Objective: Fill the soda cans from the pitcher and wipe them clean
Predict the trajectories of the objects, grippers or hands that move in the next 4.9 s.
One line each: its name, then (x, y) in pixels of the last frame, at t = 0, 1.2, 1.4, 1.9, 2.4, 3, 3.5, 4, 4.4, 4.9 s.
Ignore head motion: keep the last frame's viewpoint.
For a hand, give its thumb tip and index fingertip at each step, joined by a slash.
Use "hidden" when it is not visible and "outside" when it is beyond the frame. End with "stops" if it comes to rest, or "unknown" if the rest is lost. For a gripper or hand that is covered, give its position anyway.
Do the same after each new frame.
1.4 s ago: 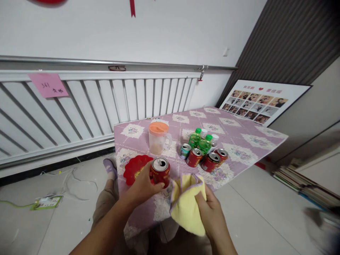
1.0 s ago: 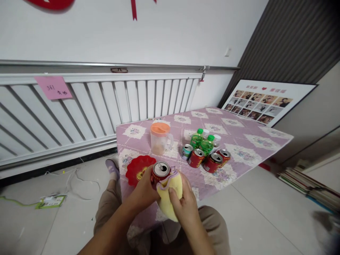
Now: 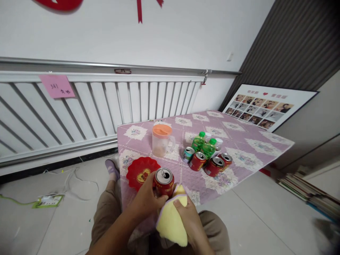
red soda can: (164, 183) (161, 189) (168, 192) (208, 186) (213, 180) (208, 176) (207, 175) (208, 174) stops
yellow cloth: (173, 220) (181, 196) stops
left hand: (165, 195)/(162, 171) (162, 199)/(158, 176) (168, 204)/(166, 179) (186, 210)/(185, 189) (175, 215)/(186, 207) (174, 215)/(186, 206) (174, 215)/(186, 206) (175, 215)/(186, 205) (176, 214)/(187, 204) (181, 214)/(187, 203)
right hand: (173, 197)/(174, 192) (169, 209)/(169, 182) (171, 211)/(172, 181) (201, 193)/(207, 182) (205, 181)/(213, 179) (201, 177)/(213, 177) (200, 176)/(213, 177) unknown

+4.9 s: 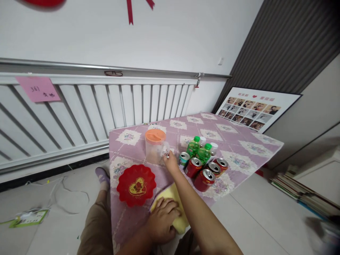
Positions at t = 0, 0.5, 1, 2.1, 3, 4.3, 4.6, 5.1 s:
yellow cloth: (171, 207) (171, 207) (177, 211) (180, 225) (182, 225) (179, 203) (179, 202) (181, 215)
left hand: (176, 230)/(182, 216) (175, 229)/(182, 216) (171, 240)/(180, 219) (177, 221)/(165, 194) (175, 221)/(168, 195) (167, 227)/(166, 217) (163, 226)/(164, 217) (150, 228)/(152, 219)
right hand: (164, 155)/(164, 151) (175, 180)/(174, 173) (184, 200)/(182, 198) (185, 216)/(181, 209) (179, 215)/(175, 204) (174, 194)/(174, 179) (167, 198)/(168, 183) (165, 201)/(168, 185)

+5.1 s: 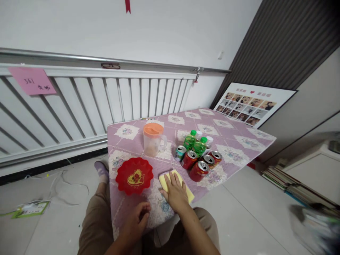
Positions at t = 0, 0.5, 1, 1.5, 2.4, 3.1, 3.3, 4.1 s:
left hand: (148, 215)/(150, 207) (148, 215)/(150, 202) (135, 172)/(123, 148) (125, 171)/(118, 148) (133, 178)/(131, 157) (140, 213)/(147, 209) (140, 214)/(147, 209) (145, 155)/(139, 142)
right hand: (162, 191)/(165, 177) (164, 188)/(166, 174) (161, 166)/(167, 148) (162, 171)/(164, 151) (158, 174)/(158, 157) (165, 186)/(169, 174) (166, 186)/(169, 174) (172, 170)/(172, 164)

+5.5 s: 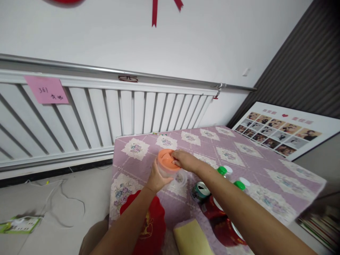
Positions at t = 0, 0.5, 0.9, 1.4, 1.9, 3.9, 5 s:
orange pitcher lid: (169, 159) (169, 159) (170, 159) (170, 160) (172, 161) outside outside
left hand: (172, 179)/(157, 157) (172, 177)/(158, 155) (172, 177)/(159, 155) (171, 179)/(159, 156) (167, 177)/(162, 164) outside outside
right hand: (175, 162)/(173, 162) (157, 164)/(165, 146) (164, 169)/(162, 148) (171, 162)/(168, 153) (178, 164)/(181, 165) outside outside

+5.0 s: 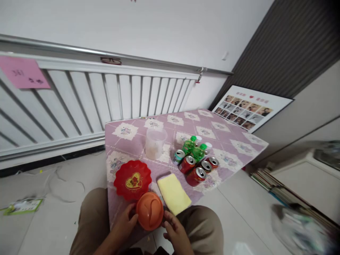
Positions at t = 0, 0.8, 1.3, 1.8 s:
left hand: (138, 214)/(140, 205) (133, 220)/(134, 211) unknown
right hand: (163, 220)/(163, 211) (182, 202)/(186, 193) (195, 179)/(207, 176) unknown

